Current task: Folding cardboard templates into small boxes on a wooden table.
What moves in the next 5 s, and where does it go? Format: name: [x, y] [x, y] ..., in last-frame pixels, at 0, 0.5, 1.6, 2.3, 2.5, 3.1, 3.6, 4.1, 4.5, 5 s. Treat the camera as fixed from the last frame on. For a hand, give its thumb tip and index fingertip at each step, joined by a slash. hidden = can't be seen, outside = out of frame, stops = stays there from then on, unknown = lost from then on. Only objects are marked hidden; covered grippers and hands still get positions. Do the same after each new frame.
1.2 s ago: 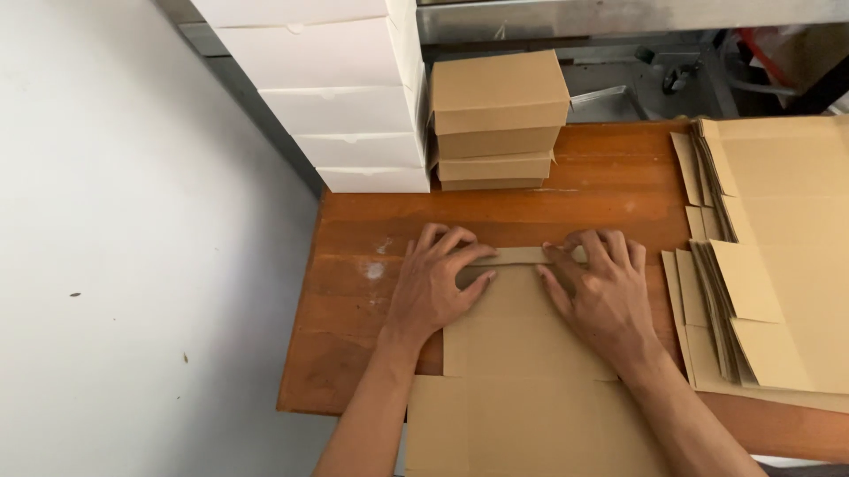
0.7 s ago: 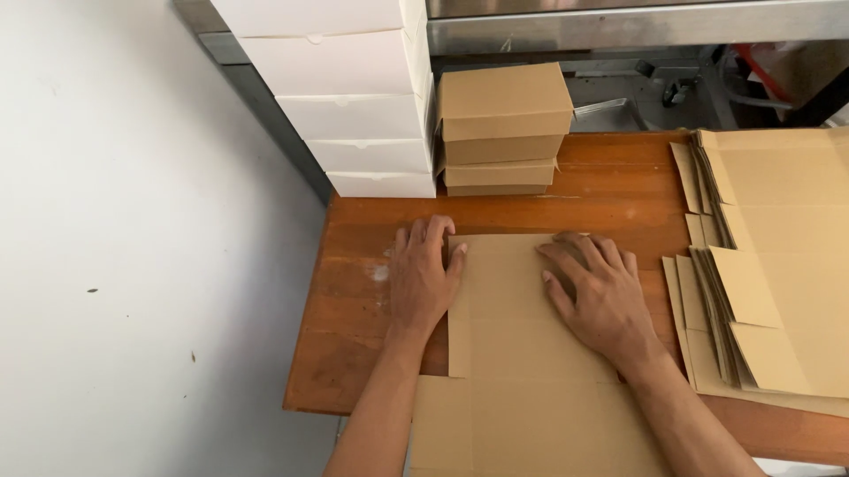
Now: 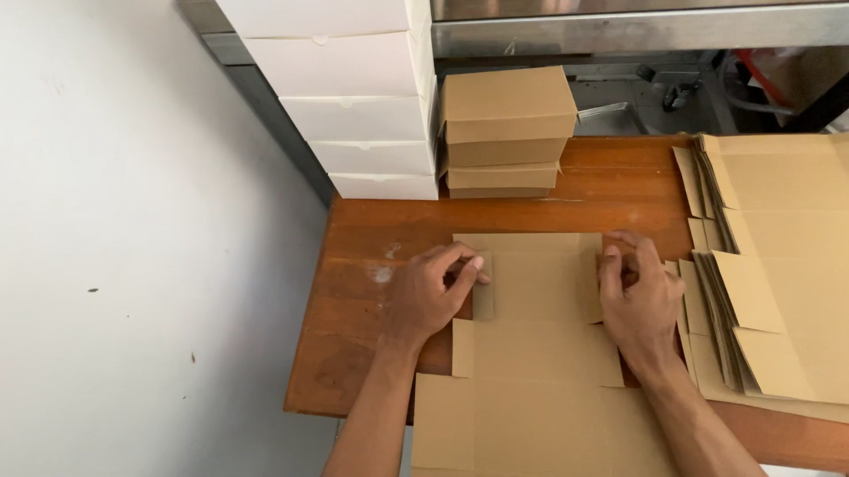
brown cardboard box template: [536, 380] [535, 378] [541, 352] [522, 356] [523, 360] [531, 351] [546, 358] [551, 353] [552, 338] [563, 344]
left hand: [481, 261]/[481, 269] [502, 297]/[499, 263] [475, 278]/[437, 308] [496, 362]/[483, 321] [473, 356]/[488, 329] [445, 393]/[423, 342] [541, 458]/[536, 404] [503, 429]/[514, 382] [462, 420]/[474, 411] [488, 448]/[486, 395]
right hand: [616, 250]/[608, 236] [549, 287]/[547, 264] [599, 336]/[616, 294] [548, 388]/[558, 342] [559, 378]/[553, 352] [612, 425]/[644, 363] [556, 450]/[570, 399] [575, 436]/[586, 391] [656, 423]/[660, 400] [638, 471]/[645, 425]

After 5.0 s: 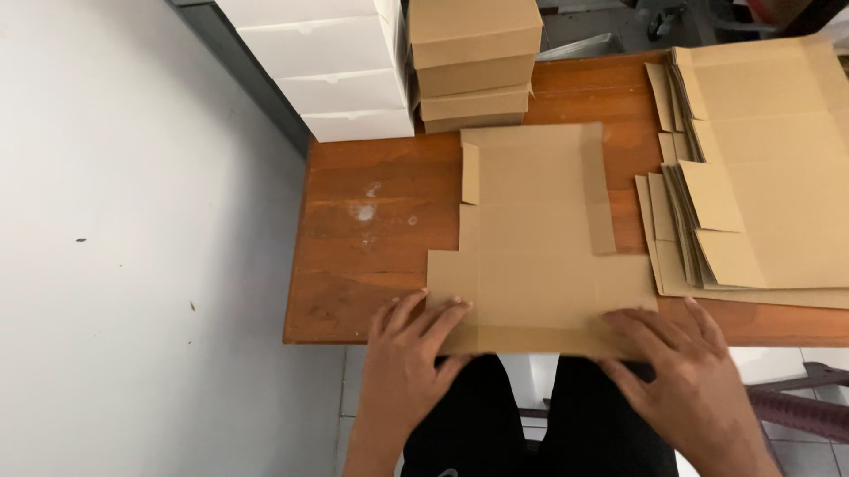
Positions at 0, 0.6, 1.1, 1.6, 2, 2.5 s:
brown cardboard box template: [536, 253] [497, 250] [500, 246] [503, 248] [508, 255] [505, 264]
left hand: [470, 350]/[466, 305] [450, 306]/[459, 286] [497, 334]/[499, 301] [491, 315]/[492, 297] [507, 322]/[498, 277] [473, 379]/[485, 357]
right hand: [604, 358]/[610, 317] [544, 328]/[525, 297] [502, 356]/[502, 304] [588, 355]/[601, 305] [534, 310]/[543, 265] [595, 366]/[578, 363]

